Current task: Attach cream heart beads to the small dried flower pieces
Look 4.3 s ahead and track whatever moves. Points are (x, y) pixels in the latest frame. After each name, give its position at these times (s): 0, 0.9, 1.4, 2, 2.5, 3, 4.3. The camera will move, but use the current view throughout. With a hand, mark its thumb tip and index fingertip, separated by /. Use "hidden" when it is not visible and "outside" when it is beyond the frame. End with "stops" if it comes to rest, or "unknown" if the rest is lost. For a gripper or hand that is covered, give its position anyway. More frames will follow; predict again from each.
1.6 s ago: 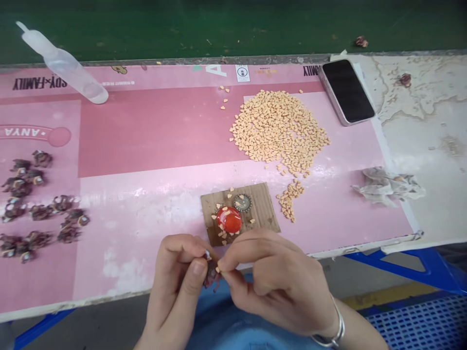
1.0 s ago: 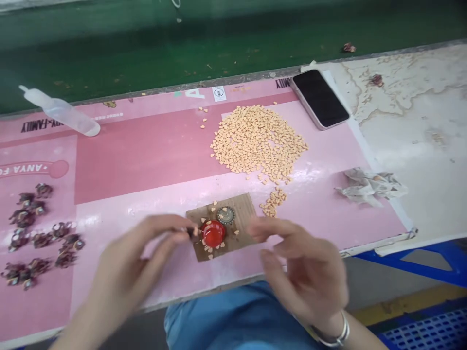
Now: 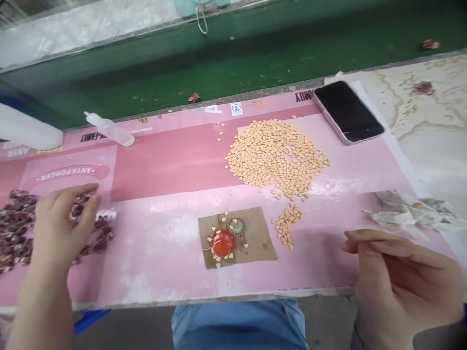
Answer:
dark purple dried flower piece: hidden hidden hidden (177, 308) (188, 296) (196, 287) (188, 282)
bunch of dark purple dried flower pieces: (91, 228) (144, 234) (138, 244) (133, 234) stops
cream heart bead: hidden hidden hidden (279, 263) (216, 305) (233, 248) (232, 250)
left hand: (102, 194)/(101, 189) (158, 208)/(154, 201) (151, 196)/(151, 194) (183, 298)/(194, 298) (206, 295)/(212, 313) (195, 287)/(196, 277) (186, 278)/(184, 282)
right hand: (352, 239)/(361, 253) (303, 246)/(299, 252) (303, 248)/(290, 252) (286, 263)/(293, 281) (223, 294)/(235, 333) (242, 250)/(252, 265) (239, 252)/(258, 268)

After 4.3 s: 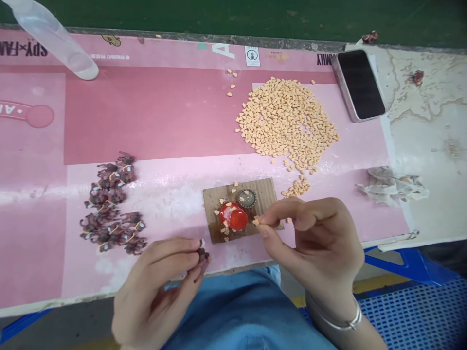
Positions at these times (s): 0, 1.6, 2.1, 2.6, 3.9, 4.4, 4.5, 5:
dark purple dried flower piece: (201, 261) (214, 267) (215, 241) (160, 9) (281, 4) stops
cream heart bead: (256, 222) (226, 276) (223, 242) hidden hidden hidden hidden hidden
left hand: (189, 255)/(194, 260) (215, 273)/(215, 255) (208, 236)/(197, 213) (178, 18)/outside unknown
right hand: (261, 224)/(298, 238) (236, 265)/(258, 320) (287, 239)/(285, 257) (353, 213)/(359, 212) (302, 206)/(293, 210) (303, 206)/(294, 213) (300, 206)/(294, 215) (301, 214)/(291, 222)

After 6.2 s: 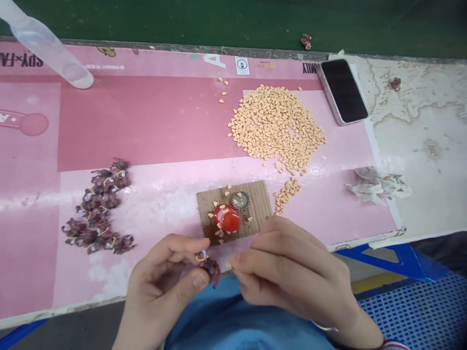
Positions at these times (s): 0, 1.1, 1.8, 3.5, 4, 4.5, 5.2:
dark purple dried flower piece: (209, 267) (162, 67) (195, 33) hidden hidden hidden hidden
left hand: (211, 266)/(208, 246) (158, 66)/(151, 54) (175, 43)/(171, 30) unknown
right hand: (228, 251)/(223, 267) (292, 219)/(283, 222) (297, 224)/(281, 226) (300, 253)/(288, 254) (295, 259)/(283, 256) (291, 259)/(282, 257) (289, 258)/(284, 257)

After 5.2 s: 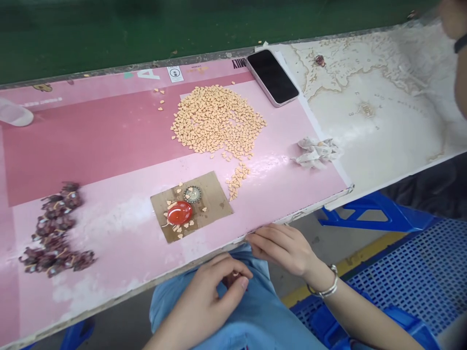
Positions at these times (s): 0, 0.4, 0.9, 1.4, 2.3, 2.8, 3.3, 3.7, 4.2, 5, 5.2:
dark purple dried flower piece: (232, 279) (252, 265) (246, 266) hidden hidden (140, 257) (143, 256) (147, 252) (140, 253) (142, 251) (141, 260)
cream heart bead: hidden hidden (247, 247) (235, 276) (181, 266) (185, 216) (204, 199) (173, 217) hidden hidden hidden
left hand: (244, 279)/(250, 286) (254, 255)/(258, 268) (246, 266)/(252, 273) (230, 279)/(225, 307) (172, 262)/(185, 286) (138, 257)/(139, 246) (142, 256)/(142, 253) (140, 252)/(142, 248) (138, 255)/(139, 249) (132, 254)/(143, 245) (137, 260)/(147, 254)
right hand: (251, 239)/(247, 239) (254, 245)/(247, 242) (252, 242)/(250, 248) (242, 260)/(238, 278) (190, 251)/(187, 275) (194, 205)/(190, 223) (212, 192)/(202, 204) (180, 204)/(175, 220) (195, 187)/(184, 202) (233, 193)/(234, 198) (236, 194)/(236, 199)

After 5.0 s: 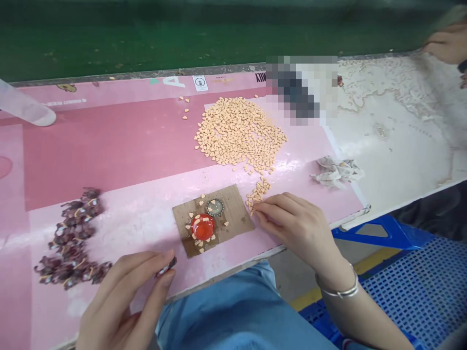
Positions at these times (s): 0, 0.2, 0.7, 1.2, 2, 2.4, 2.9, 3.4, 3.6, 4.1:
dark purple dried flower piece: (167, 266) (168, 277) (200, 296) (191, 279) (181, 266) (174, 263) (195, 275) (195, 271) (192, 261) (116, 54)
cream heart bead: hidden hidden (259, 225) (197, 271) (211, 226) (209, 228) (200, 268) (194, 271) (198, 259) hidden
left hand: (156, 269)/(168, 260) (163, 276)/(175, 271) (200, 283)/(210, 291) (189, 272)/(202, 267) (162, 266)/(176, 250) (159, 266)/(164, 257) (168, 273)/(177, 268) (173, 267)/(179, 264) (169, 271)/(173, 264) (120, 35)/(116, 44)
right hand: (255, 208)/(255, 212) (259, 208)/(256, 213) (263, 222)/(256, 228) (216, 283)/(198, 273) (221, 222)/(213, 233) (217, 224)/(213, 240) (207, 250)/(199, 273) (200, 275)/(189, 277) (208, 270)/(189, 268) (299, 214)/(282, 213)

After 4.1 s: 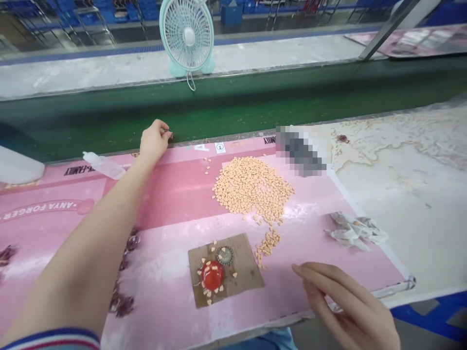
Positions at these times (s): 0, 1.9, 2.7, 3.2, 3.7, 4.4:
dark purple dried flower piece: (169, 136) (235, 158) (235, 158) (235, 158) (235, 158) hidden
dark purple dried flower piece: hidden (156, 318) outside (191, 347) (149, 321) (184, 319)
cream heart bead: hidden hidden outside (214, 334) (218, 275) (216, 278)
left hand: (174, 126)/(170, 128) (171, 316)/(175, 312) (209, 342)/outside (201, 323)/(208, 345) (152, 322)/(168, 293) (179, 312)/(185, 299)
right hand: (308, 276)/(289, 272) (279, 247)/(271, 248) outside (222, 317)/(211, 334) (225, 271)/(218, 278) (226, 273)/(214, 284)

